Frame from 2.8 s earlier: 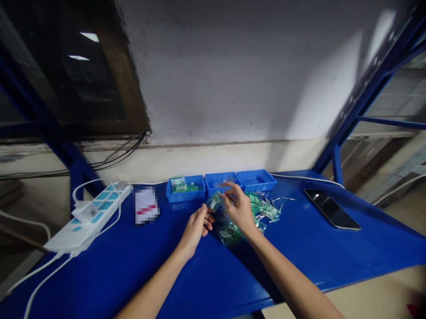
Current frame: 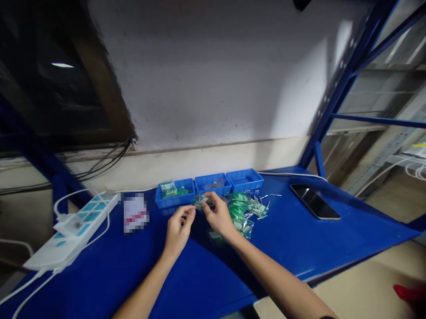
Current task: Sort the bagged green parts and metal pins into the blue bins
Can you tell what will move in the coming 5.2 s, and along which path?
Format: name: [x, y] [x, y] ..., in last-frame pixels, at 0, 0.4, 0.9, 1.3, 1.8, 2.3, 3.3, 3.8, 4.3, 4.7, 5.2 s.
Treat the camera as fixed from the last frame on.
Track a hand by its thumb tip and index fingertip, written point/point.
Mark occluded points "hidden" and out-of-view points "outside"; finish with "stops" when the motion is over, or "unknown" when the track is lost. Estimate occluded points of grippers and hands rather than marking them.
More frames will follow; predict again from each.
small bag of green parts: [200, 203] [194, 206] [199, 202] [196, 207] [197, 203] [192, 211] [186, 196] hidden hidden hidden hidden
small clear bag of metal pins: hidden hidden hidden hidden hidden hidden hidden [219, 207] [209, 211] [196, 207] [198, 203]
left hand: [194, 211]/[196, 209] [191, 208]/[189, 205] [196, 213]/[198, 211] [191, 207]/[193, 210] [190, 212]/[195, 210] [184, 205]/[194, 212] [183, 197]/[184, 202] [214, 219]/[214, 222] [201, 206]/[208, 214] [194, 205]/[195, 202] [193, 206]/[196, 204]
right hand: [203, 203]/[200, 199] [200, 217]/[192, 209] [202, 202]/[201, 200] [206, 213]/[196, 208] [198, 203]/[198, 212] [205, 215]/[195, 211] [204, 208]/[196, 205] [231, 191]/[227, 192] [214, 197]/[210, 198] [195, 211]/[194, 212] [203, 203]/[205, 202]

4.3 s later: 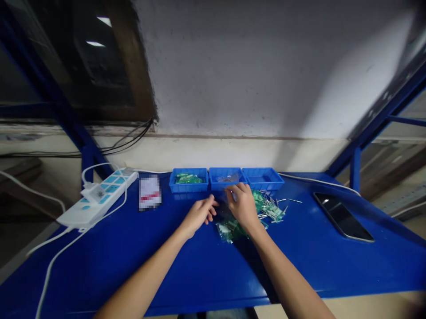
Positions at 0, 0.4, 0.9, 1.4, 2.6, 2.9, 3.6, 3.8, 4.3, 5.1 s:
small clear bag of metal pins: [221, 204] [209, 197] [211, 194] [210, 201] [216, 191] [210, 200] [215, 199] [215, 193] [217, 195] [228, 181]
left hand: [214, 197]/[219, 206] [207, 195]/[208, 192] [206, 195]/[208, 194] [207, 194]/[208, 193] [211, 202]/[215, 202] [204, 190]/[210, 198] [209, 200]/[214, 194] [210, 198]/[213, 196] [211, 197]/[212, 195] [221, 219]/[216, 215]
right hand: [228, 190]/[224, 191] [208, 201]/[206, 202] [217, 194]/[218, 194] [212, 197]/[212, 202] [218, 193]/[217, 198] [219, 200]/[213, 198] [216, 194]/[217, 196] [218, 194]/[222, 188] [218, 200]/[215, 189] [230, 179]/[233, 172]

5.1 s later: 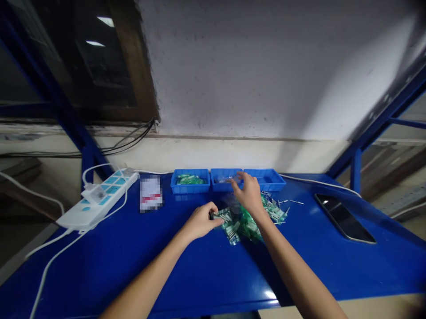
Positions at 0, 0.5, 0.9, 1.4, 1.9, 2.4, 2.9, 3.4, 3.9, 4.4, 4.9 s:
small bag of green parts: [223, 216] [218, 202] [219, 193] [212, 194] [224, 208] [225, 213] [231, 202] [213, 193] [221, 193] [216, 200] [216, 193]
left hand: [224, 220]/[218, 216] [211, 205]/[212, 205] [213, 197]/[215, 201] [210, 196]/[211, 193] [224, 213]/[227, 205] [227, 221]/[230, 212] [222, 201]/[225, 213] [213, 198]/[215, 196] [215, 200]/[218, 194] [212, 196]/[211, 200] [210, 202]/[214, 204]
right hand: [232, 180]/[235, 173] [223, 191]/[222, 198] [224, 192]/[225, 189] [218, 200]/[214, 198] [224, 194]/[225, 193] [222, 199]/[222, 202] [234, 184]/[232, 190] [219, 197]/[218, 201] [228, 195]/[222, 200] [226, 202]/[215, 200] [222, 192]/[219, 201]

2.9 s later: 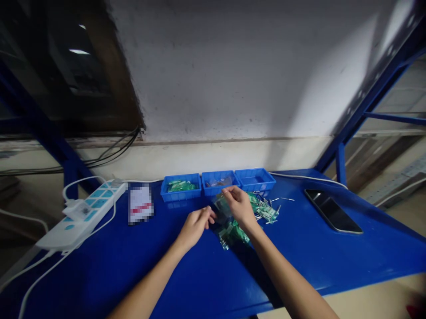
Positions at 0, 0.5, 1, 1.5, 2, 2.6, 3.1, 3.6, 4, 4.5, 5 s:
small bag of green parts: [222, 206] [203, 199] [212, 198] [207, 206] [207, 199] [186, 186] hidden hidden hidden hidden hidden
small clear bag of metal pins: hidden hidden hidden hidden hidden hidden [225, 202] [214, 204] [211, 201] [207, 199] [207, 203]
left hand: [212, 207]/[217, 218] [204, 204]/[206, 202] [206, 207]/[209, 200] [202, 202]/[202, 206] [201, 209]/[205, 210] [186, 188]/[185, 185] [218, 220]/[222, 209] [204, 206]/[208, 207] [209, 211]/[215, 208] [203, 201]/[204, 203] [200, 198]/[209, 207]
right hand: [223, 188]/[223, 194] [209, 203]/[209, 207] [218, 200]/[213, 205] [217, 207]/[206, 206] [212, 197]/[210, 206] [215, 208]/[206, 199] [237, 188]/[233, 185] [219, 201]/[215, 198] [215, 197]/[217, 197] [216, 206]/[209, 203] [213, 205]/[209, 204]

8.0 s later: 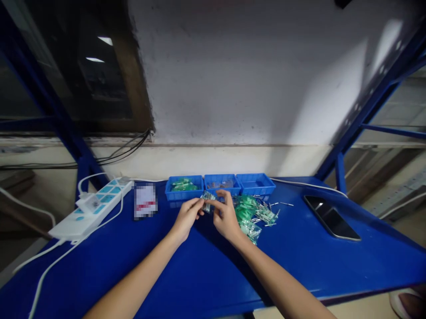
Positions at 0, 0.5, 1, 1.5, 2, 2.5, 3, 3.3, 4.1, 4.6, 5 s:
small bag of green parts: [208, 202] [212, 195] [189, 181] hidden hidden hidden hidden hidden hidden hidden hidden
small clear bag of metal pins: hidden hidden hidden hidden [220, 207] [208, 205] [209, 200] [213, 202] [210, 204] [203, 207] [218, 209]
left hand: [205, 199]/[207, 203] [209, 208]/[214, 203] [185, 181]/[187, 176] [228, 216]/[228, 205] [216, 209]/[215, 209] [207, 195]/[207, 195] [208, 198]/[207, 195] [210, 205]/[214, 203] [208, 201]/[210, 201] [203, 196]/[206, 200] [213, 207]/[218, 205]
right hand: [217, 210]/[204, 201] [215, 198]/[209, 201] [221, 196]/[220, 198] [249, 183]/[254, 196] [222, 194]/[225, 205] [209, 207]/[209, 208] [219, 206]/[208, 199] [216, 195]/[213, 204] [218, 197]/[211, 203] [215, 209]/[203, 198] [217, 194]/[213, 207]

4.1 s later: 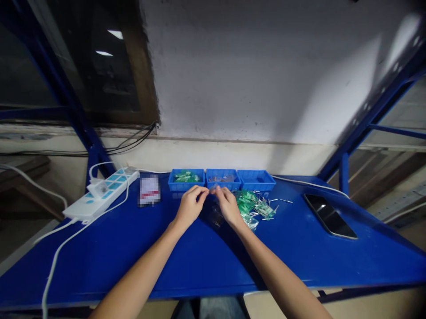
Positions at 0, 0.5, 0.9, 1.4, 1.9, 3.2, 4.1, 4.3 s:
small clear bag of metal pins: [210, 195] [204, 198] [217, 200] [239, 176] hidden hidden hidden hidden
small clear bag of metal pins: [216, 220] [216, 220] [216, 220] [217, 217] [213, 193] [207, 192] [204, 192] [210, 190]
left hand: [208, 193]/[210, 193] [204, 187]/[206, 192] [213, 198]/[217, 196] [219, 218]/[213, 208] [205, 191]/[205, 193] [204, 188]/[209, 200] [201, 189]/[204, 194] [202, 191]/[207, 192]
right hand: [218, 189]/[211, 195] [214, 200]/[203, 189] [217, 186]/[213, 199] [241, 173]/[239, 166] [223, 182]/[217, 201] [215, 197]/[208, 194] [215, 201]/[206, 196] [216, 190]/[213, 199]

